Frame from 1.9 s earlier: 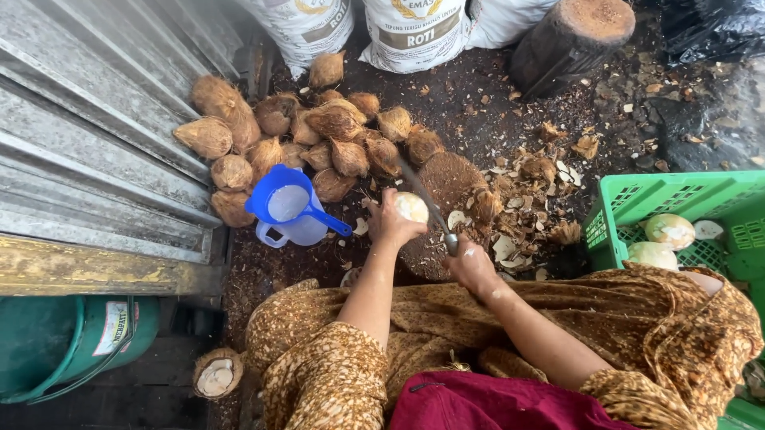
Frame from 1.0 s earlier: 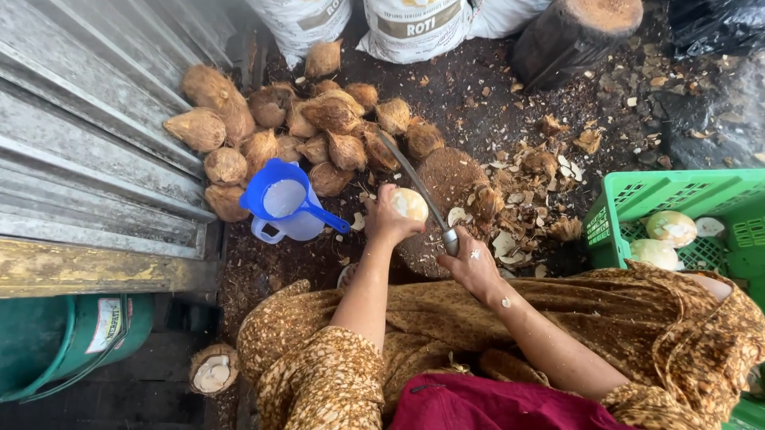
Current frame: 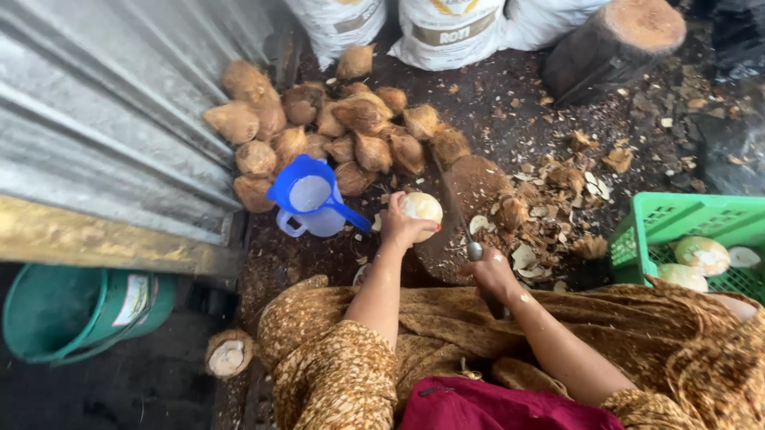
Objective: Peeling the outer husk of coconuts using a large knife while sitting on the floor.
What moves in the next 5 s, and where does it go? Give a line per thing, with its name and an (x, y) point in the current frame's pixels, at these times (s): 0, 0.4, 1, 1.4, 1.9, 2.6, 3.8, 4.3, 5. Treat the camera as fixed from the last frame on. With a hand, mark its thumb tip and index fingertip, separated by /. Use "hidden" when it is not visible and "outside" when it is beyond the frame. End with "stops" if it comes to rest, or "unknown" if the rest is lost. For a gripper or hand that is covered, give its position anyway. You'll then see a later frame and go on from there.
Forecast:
large curved knife: (463, 227) (472, 225) (470, 218) (470, 219) (456, 216) (462, 219) (472, 222) (467, 206) (469, 216)
pale peeled coconut: (420, 211) (181, 70) (181, 100) (414, 196) (428, 219) (433, 214) (213, 341) (266, 362) (379, 217)
left hand: (436, 227)/(404, 194) (212, 72)/(104, 87) (168, 118)/(113, 125) (438, 210)/(389, 183) (445, 248)/(414, 199) (439, 242)/(428, 191) (219, 348)/(190, 353) (277, 369)/(284, 364) (398, 272)/(339, 192)
right hand: (461, 273)/(468, 263) (471, 272)/(480, 261) (465, 266)/(478, 260) (464, 270)/(474, 263) (454, 271)/(461, 262) (460, 271)/(469, 262) (466, 269)/(486, 262) (466, 261)/(479, 234) (510, 272)/(504, 247)

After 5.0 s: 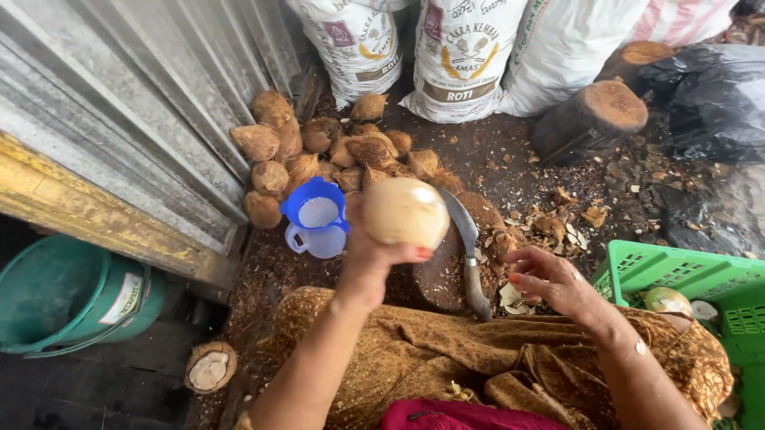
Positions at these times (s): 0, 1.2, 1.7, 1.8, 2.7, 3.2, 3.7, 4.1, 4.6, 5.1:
large curved knife: (470, 244) (470, 244) (470, 244) (470, 244) (470, 244) (468, 245) (469, 246) (472, 249) (499, 283) (503, 279)
pale peeled coconut: (405, 217) (576, 257) (685, 392) (669, 401) (625, 298) stops
left hand: (432, 248)/(383, 184) (466, 244)/(429, 210) (464, 247)/(439, 215) (460, 243)/(438, 211) (259, 406)/(254, 403) (283, 301)/(241, 297) (346, 305)/(321, 278) (347, 305)/(324, 278) (363, 300)/(341, 271) (276, 338)/(255, 318)
right hand: (511, 280)/(506, 261) (635, 247)/(605, 228) (720, 388)/(716, 390) (694, 398)/(687, 399) unknown

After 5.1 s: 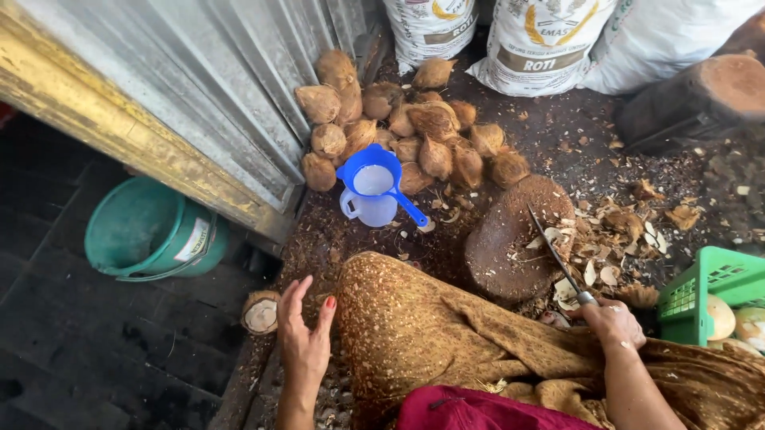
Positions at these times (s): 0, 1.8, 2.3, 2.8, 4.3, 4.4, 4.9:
large curved knife: (567, 272) (597, 262) (578, 246) (558, 229) (539, 249) (541, 252) (511, 235)
brown husked coconut: (318, 103) (324, 102) (325, 109) (330, 123) (508, 215) (511, 219) (487, 216)
left hand: (333, 301)/(313, 277) (344, 105)/(312, 77) (337, 122)/(325, 97) (319, 121)/(310, 124) (503, 203)/(475, 205) (500, 211)/(468, 193) (503, 246)/(478, 191)
right hand: (572, 307)/(597, 299) (430, 299)/(425, 298) unknown

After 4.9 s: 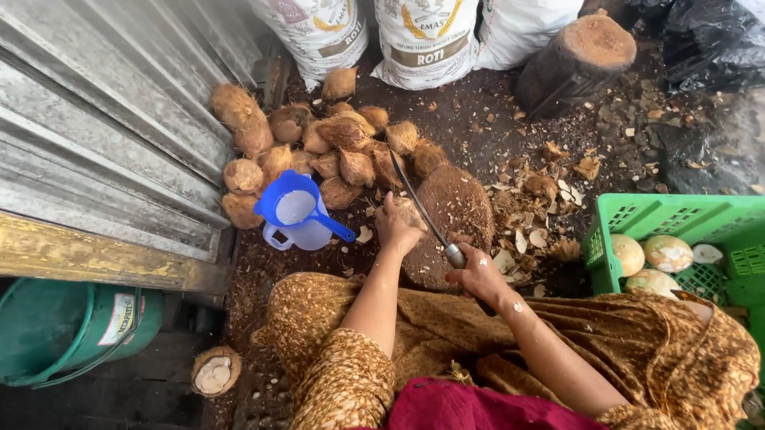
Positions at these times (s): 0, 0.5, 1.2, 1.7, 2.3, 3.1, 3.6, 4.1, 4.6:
large curved knife: (434, 227) (442, 232) (448, 239) (464, 202) (436, 238) (504, 188) (449, 202) (435, 230) (443, 242)
left hand: (426, 240)/(390, 194) (412, 246)/(390, 201) (427, 218)/(376, 215) (418, 237)/(390, 193) (422, 228)/(384, 196) (415, 241)/(404, 190) (423, 238)/(399, 191) (427, 232)/(403, 193) (412, 242)/(405, 196)
right hand: (447, 278)/(447, 260) (447, 281)/(455, 262) (449, 286)/(463, 274) (439, 249)/(449, 245) (437, 287)/(446, 282) (448, 235)/(460, 237) (442, 262)/(451, 254) (436, 281)/(443, 273) (444, 292)/(452, 288)

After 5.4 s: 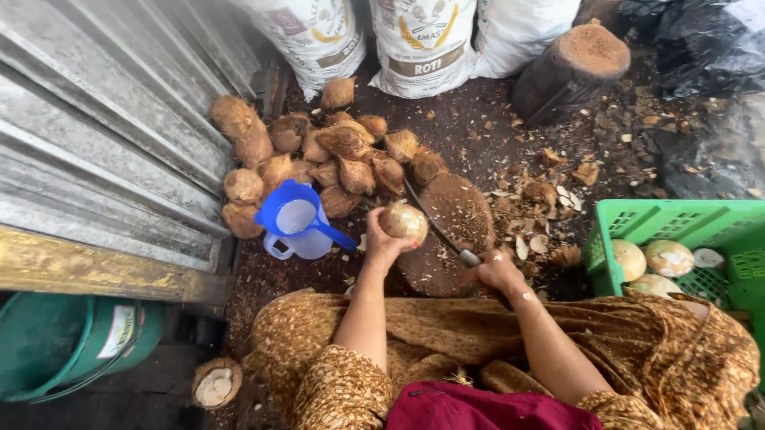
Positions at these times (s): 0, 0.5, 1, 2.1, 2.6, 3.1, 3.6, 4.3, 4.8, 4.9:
large curved knife: (445, 238) (491, 164) (476, 184) (434, 244) (435, 239) (439, 226) (435, 241) (426, 221) (448, 213) (467, 216)
brown husked coconut: (404, 223) (415, 226) (417, 235) stops
left hand: (416, 241)/(384, 211) (423, 257)/(405, 205) (420, 262)/(406, 213) stops
right hand: (465, 278)/(472, 268) (471, 249)/(485, 236) (447, 262)/(460, 256) (442, 302)/(450, 297) (441, 296)/(446, 286) (438, 290)/(444, 279) (444, 295)/(448, 290) (437, 284)/(441, 270) (438, 271)/(450, 262) (442, 264)/(453, 260)

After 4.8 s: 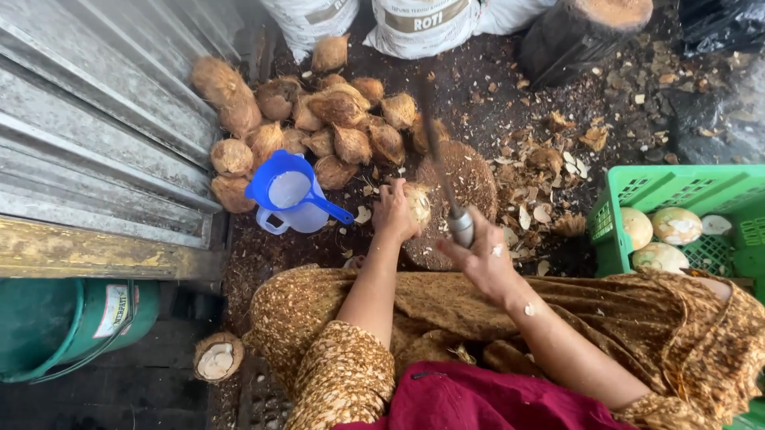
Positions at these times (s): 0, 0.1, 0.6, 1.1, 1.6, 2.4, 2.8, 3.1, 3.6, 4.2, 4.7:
large curved knife: (447, 185) (467, 188) (447, 209) (456, 180) (463, 195) (443, 193) (433, 208) (444, 222) (446, 224) (445, 184) (453, 194)
right hand: (437, 246)/(449, 236) (441, 239)/(452, 234) (435, 259)/(441, 237) (448, 251)/(452, 232) (442, 251)/(449, 240) (441, 265)/(447, 253) (442, 270)/(448, 261) (435, 270)/(442, 261) (443, 275)/(453, 271) (446, 257)/(452, 240) (442, 254)/(449, 243)

